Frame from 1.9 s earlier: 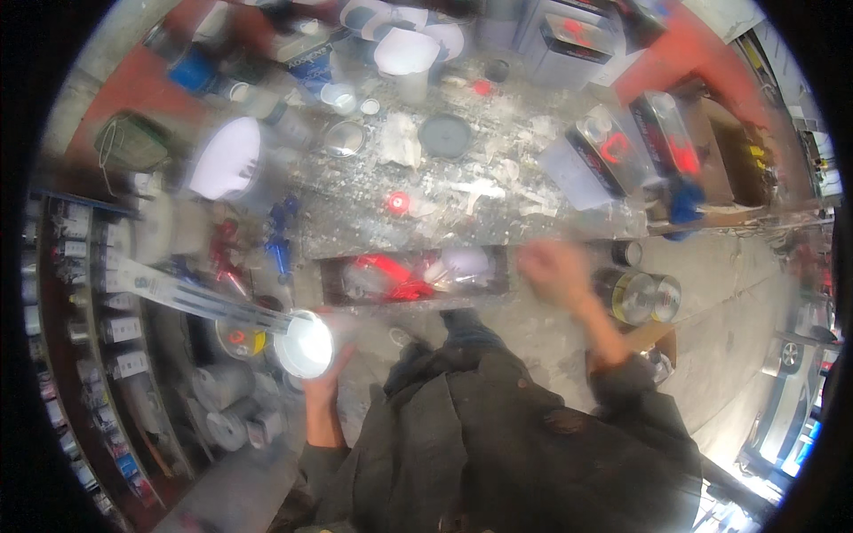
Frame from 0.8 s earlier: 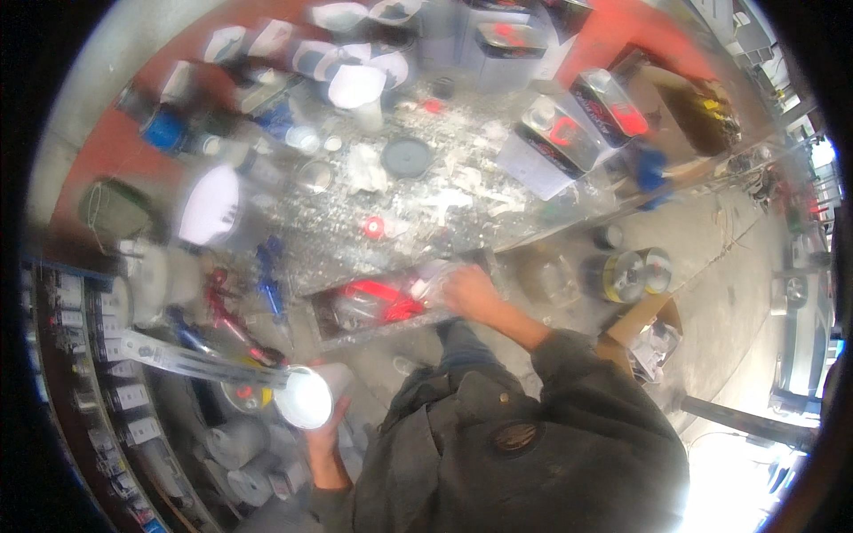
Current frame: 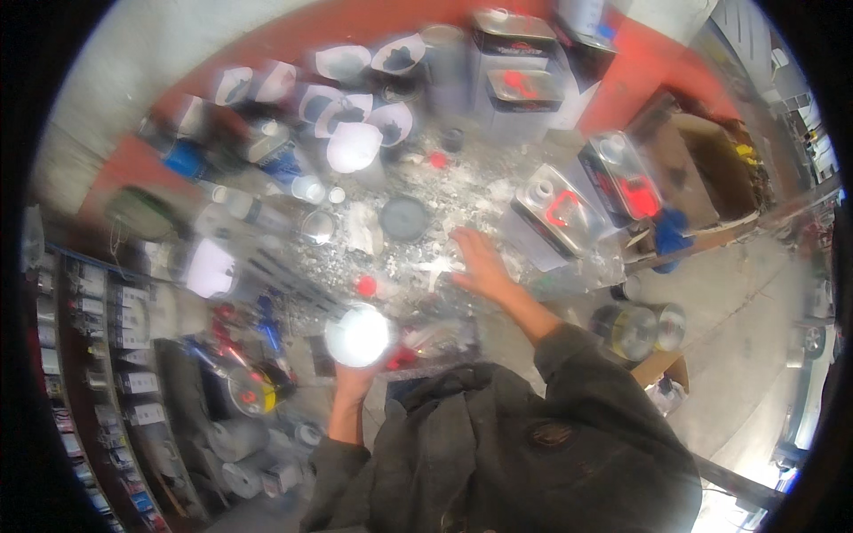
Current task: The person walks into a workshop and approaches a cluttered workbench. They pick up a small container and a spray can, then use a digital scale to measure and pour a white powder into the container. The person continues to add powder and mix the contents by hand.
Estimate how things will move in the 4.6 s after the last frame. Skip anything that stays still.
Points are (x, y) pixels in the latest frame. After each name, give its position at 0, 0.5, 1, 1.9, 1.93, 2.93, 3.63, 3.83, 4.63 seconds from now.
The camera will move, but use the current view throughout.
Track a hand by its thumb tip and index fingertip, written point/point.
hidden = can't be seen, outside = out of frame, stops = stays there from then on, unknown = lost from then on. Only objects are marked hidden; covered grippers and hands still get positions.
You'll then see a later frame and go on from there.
white paint mixing cup: (360, 336) (426, 299) (426, 269) (428, 257) (428, 257) (436, 253) (428, 248) stops
long flat mixing stick: (287, 280) (417, 205) (470, 208) (544, 201) (544, 202) (530, 202) (529, 201) (530, 202) (540, 204)
small clear plastic cup: (450, 249) hidden hidden (469, 257) stops
left hand: (397, 348)/(370, 309) (437, 323)/(420, 279) (444, 295)/(429, 255) (435, 283)/(423, 244) (435, 282)/(424, 245) (423, 276)/(422, 228) (425, 274)/(417, 229) (425, 274)/(419, 235) (430, 269)/(420, 235)
right hand: (455, 275)/(453, 236) (418, 261)/(425, 239) (440, 246)/(454, 246) (522, 216)/(535, 234) (520, 217)/(534, 235) (512, 225)/(524, 240) (509, 223)/(522, 239) (510, 223)/(523, 239) (516, 227)/(527, 244)

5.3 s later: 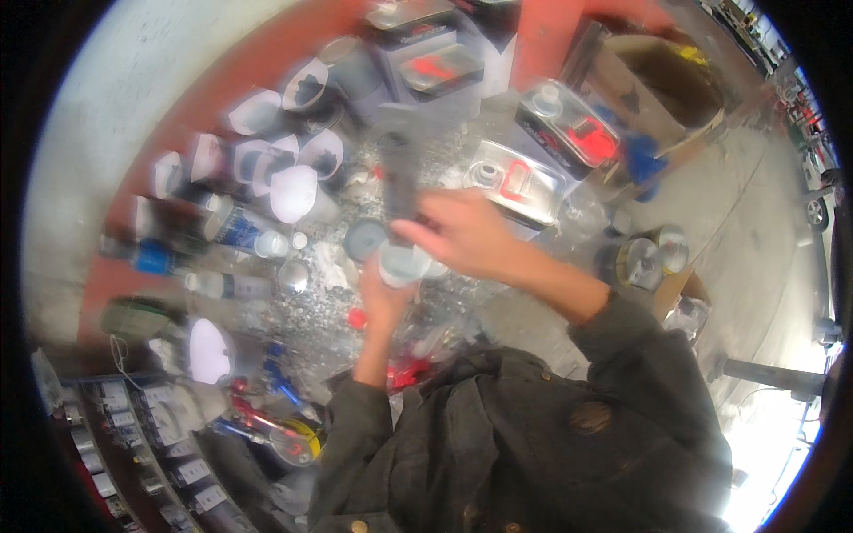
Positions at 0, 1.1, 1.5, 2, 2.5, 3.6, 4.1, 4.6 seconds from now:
white paint mixing cup: (404, 261) (375, 351) (372, 321) (378, 289) (384, 285) (423, 267) stops
long flat mixing stick: (400, 180) (308, 315) (307, 276) (308, 241) (321, 239) (377, 240) (379, 235) (380, 232)
metal can with red handle: (514, 187) (514, 187) (514, 187) (517, 192) (511, 196) (465, 253) (445, 255) (441, 256)
small clear plastic cup: (435, 266) (408, 165) stops
left hand: (419, 279)/(389, 247) (402, 357)/(372, 332) (400, 330)/(378, 313) (408, 307)/(385, 284) (414, 297)/(382, 275) (434, 280)/(400, 264) stops
right hand: (401, 233)/(422, 226) (410, 180)/(409, 144) (453, 280)/(455, 256) (535, 239)/(572, 191) (518, 236)/(563, 192) (522, 290)/(531, 199) (522, 285)/(503, 194) (523, 284)/(498, 194)

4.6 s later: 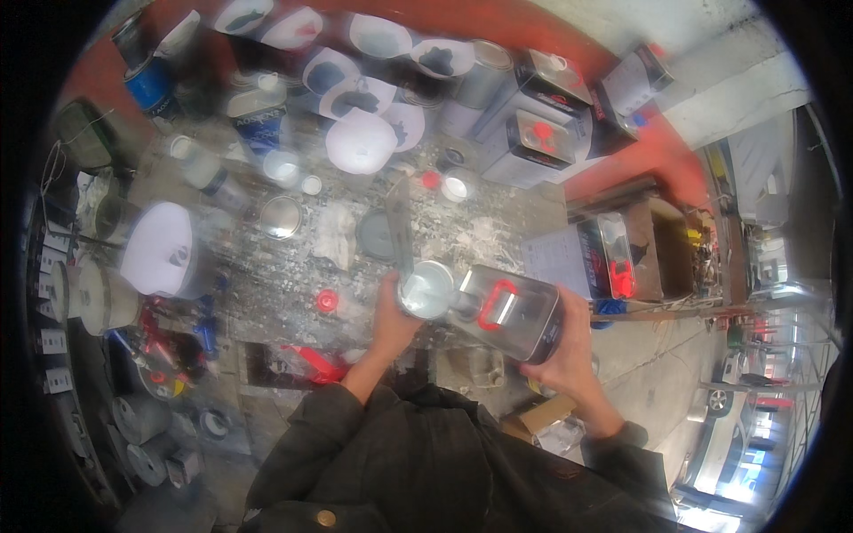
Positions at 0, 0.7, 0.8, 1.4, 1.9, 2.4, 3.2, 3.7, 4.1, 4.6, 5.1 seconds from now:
white paint mixing cup: (426, 289) (423, 289) (424, 289) (423, 289) (398, 297) (349, 313) (359, 321) (357, 335) (360, 336) (357, 327) (371, 328)
long flat mixing stick: (401, 233) (392, 232) (393, 232) (388, 235) (352, 234) (281, 252) (305, 249) (292, 258) (299, 256) (301, 249) (336, 259)
metal can with red handle: (508, 312) (508, 311) (510, 312) (517, 314) (535, 287) (537, 255) (534, 268) stops
red screw cap: (621, 281) (621, 281) (621, 281) (621, 281) (621, 281) (621, 281) (604, 255) (546, 232) (549, 231) (547, 237) (550, 240)
left hand: (429, 308)/(403, 273) (430, 309)/(399, 274) (429, 309)/(398, 274) (429, 311)/(398, 271) (412, 325)/(380, 286) (374, 343)/(358, 316) (377, 349)/(363, 314) (376, 363)/(359, 329) (378, 367)/(363, 329) (376, 357)/(360, 321) (383, 360)/(370, 315)
right hand: (526, 358)/(560, 284) (525, 358)/(561, 285) (524, 358)/(560, 285) (523, 358)/(564, 287) (520, 320)/(576, 277) (497, 283)/(554, 280) (593, 258)/(602, 247) (540, 233)/(544, 218) (538, 231)/(546, 216) (546, 231)/(547, 210) (548, 235)/(542, 220)

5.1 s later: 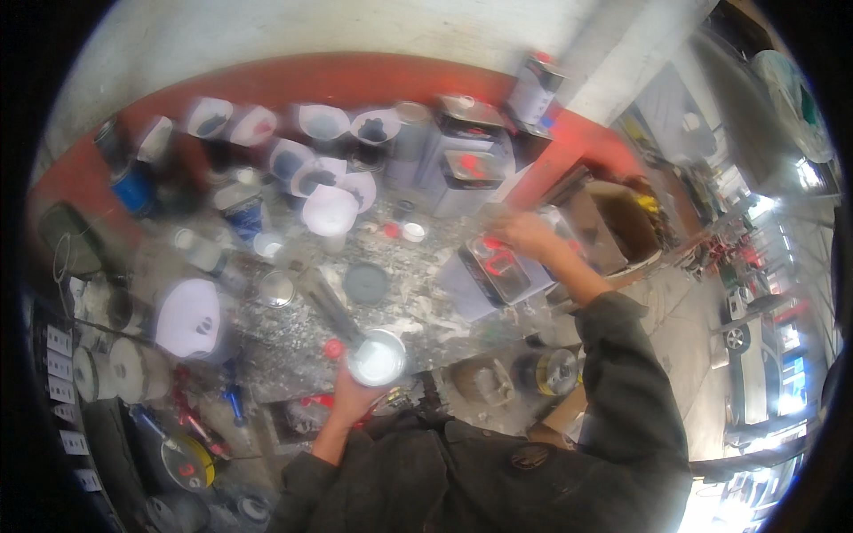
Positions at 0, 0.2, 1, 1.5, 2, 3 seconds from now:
white paint mixing cup: (376, 357) (377, 359) (386, 358) (372, 345) (375, 343) (393, 342)
long flat mixing stick: (333, 308) (334, 307) (383, 287) (424, 319) (436, 331) (444, 331)
left hand: (393, 380)/(372, 347) (396, 383)/(372, 347) (402, 385)/(379, 339) (395, 371)/(365, 328) (394, 361)/(362, 327) (405, 362)/(377, 328)
right hand: (498, 242)/(489, 233) (495, 243)/(497, 229) (389, 335)/(403, 311) (403, 350)/(392, 335) (410, 347)/(394, 328) (420, 348)/(404, 331)

